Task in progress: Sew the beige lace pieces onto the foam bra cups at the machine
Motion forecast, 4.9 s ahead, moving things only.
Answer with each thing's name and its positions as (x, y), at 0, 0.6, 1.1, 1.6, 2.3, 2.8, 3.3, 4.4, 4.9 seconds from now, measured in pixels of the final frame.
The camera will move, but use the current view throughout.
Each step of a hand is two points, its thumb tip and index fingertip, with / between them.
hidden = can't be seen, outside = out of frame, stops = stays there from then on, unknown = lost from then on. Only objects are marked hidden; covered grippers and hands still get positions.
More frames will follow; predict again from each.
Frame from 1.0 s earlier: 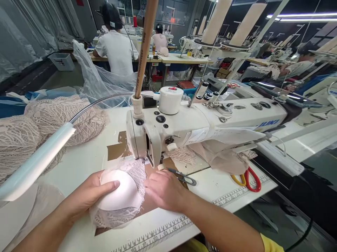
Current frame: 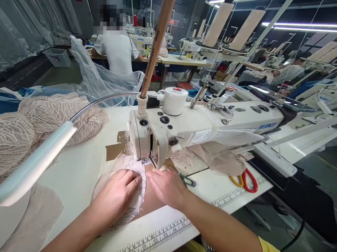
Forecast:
foam bra cup with beige lace: (119, 188) (118, 185) (119, 182) (120, 185) (122, 184) (123, 184) (123, 180) (122, 171) (122, 171)
left hand: (133, 184)/(141, 180) (134, 186)/(146, 176) (134, 180)/(142, 171) unknown
right hand: (153, 178)/(150, 180) (152, 179)/(146, 175) (153, 175)/(147, 172) (142, 197)/(145, 193) (154, 182)/(149, 182) (154, 182)/(148, 181) (152, 180)/(144, 174) (153, 180)/(147, 180) (153, 178)/(146, 176)

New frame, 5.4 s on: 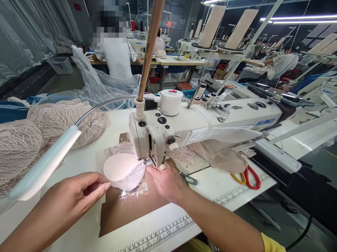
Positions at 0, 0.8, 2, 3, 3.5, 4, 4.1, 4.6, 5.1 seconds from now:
foam bra cup with beige lace: (123, 169) (121, 165) (120, 165) (119, 165) (119, 162) stops
right hand: (156, 173)/(149, 170) (155, 180)/(149, 181) (155, 181)/(148, 180) (155, 179)/(150, 181) (153, 184)/(149, 185) (155, 184)/(151, 185) (155, 182)/(150, 183) (156, 171)/(148, 166) (155, 180)/(148, 176)

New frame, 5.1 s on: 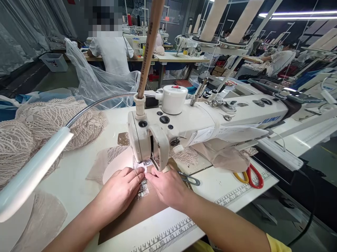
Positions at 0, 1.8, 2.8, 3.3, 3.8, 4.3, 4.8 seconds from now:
foam bra cup with beige lace: (117, 162) (105, 154) stops
foam bra cup with beige lace: (22, 223) outside (140, 214) (141, 205) (144, 207) (140, 200) (133, 195)
left hand: (138, 184)/(145, 177) outside (142, 182)/(146, 167) (139, 170)/(138, 173) (145, 183)/(148, 178) (141, 181)/(143, 168) (134, 174)/(141, 170)
right hand: (156, 182)/(148, 178) (154, 179)/(145, 176) (151, 191)/(158, 196) (149, 185)/(147, 178) (152, 181)/(148, 174) (149, 179)/(148, 174) (158, 175)/(157, 180)

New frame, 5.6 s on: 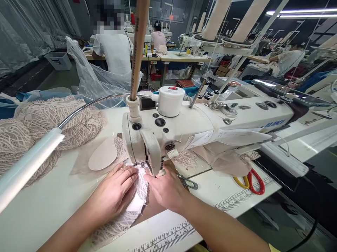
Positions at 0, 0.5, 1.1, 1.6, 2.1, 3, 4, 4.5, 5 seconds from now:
foam bra cup with beige lace: (123, 200) (120, 197) (119, 196) (117, 190) (118, 183) (116, 175) stops
left hand: (135, 185)/(140, 178) (132, 182)/(142, 176) (132, 183)/(145, 175) (131, 180)/(142, 177) (131, 178)/(142, 175) (134, 186)/(142, 178) (137, 186)/(141, 182) (134, 184)/(134, 188) (135, 181)/(127, 193)
right hand: (155, 182)/(149, 182) (153, 178)/(144, 172) (152, 177)/(143, 173) (151, 174)/(144, 170) (151, 176)/(144, 172) (154, 181)/(145, 180) (152, 184)/(146, 182) (153, 184)/(148, 188) (151, 189)/(147, 190)

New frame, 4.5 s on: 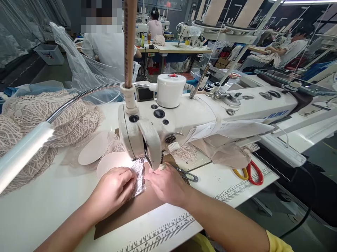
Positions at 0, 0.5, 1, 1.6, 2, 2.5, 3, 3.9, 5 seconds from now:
foam bra cup with beige lace: (117, 169) (117, 169) (116, 168) (115, 166) (114, 164) (114, 162) (113, 160) (110, 155) (111, 174)
left hand: (134, 179)/(134, 183) (134, 176)/(127, 188) (135, 190)/(143, 185) (136, 178)/(144, 169) (136, 177)/(139, 173) (137, 180)/(143, 169) (134, 174)/(139, 173) (132, 170)/(133, 170) (139, 178)/(144, 168)
right hand: (153, 179)/(149, 182) (152, 183)/(147, 184) (153, 179)/(149, 180) (153, 180)/(148, 179) (153, 174)/(143, 166) (156, 182)/(151, 183) (155, 179)/(150, 180) (153, 171)/(143, 166) (152, 169)/(146, 167)

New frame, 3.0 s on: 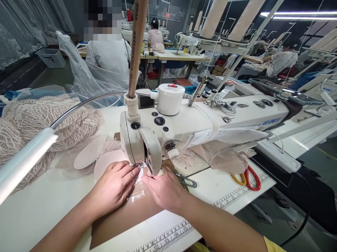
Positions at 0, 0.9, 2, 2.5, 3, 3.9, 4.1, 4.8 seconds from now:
foam bra cup with beige lace: (112, 165) (109, 160) (109, 179) (109, 179) (108, 176) (107, 172) (107, 171) (107, 164)
left hand: (133, 179)/(138, 178) (131, 175)/(131, 175) (137, 183)/(143, 174) (137, 187)/(142, 177) (137, 183)/(142, 172) (137, 179)/(134, 181) (138, 181)/(140, 177) (132, 174)/(132, 176)
right hand: (154, 184)/(149, 185) (152, 176)/(142, 171) (151, 175)/(145, 172) (150, 183)/(146, 185) (151, 185)/(148, 186) (149, 186)/(153, 191) (150, 185)/(149, 188) (146, 180)/(142, 174)

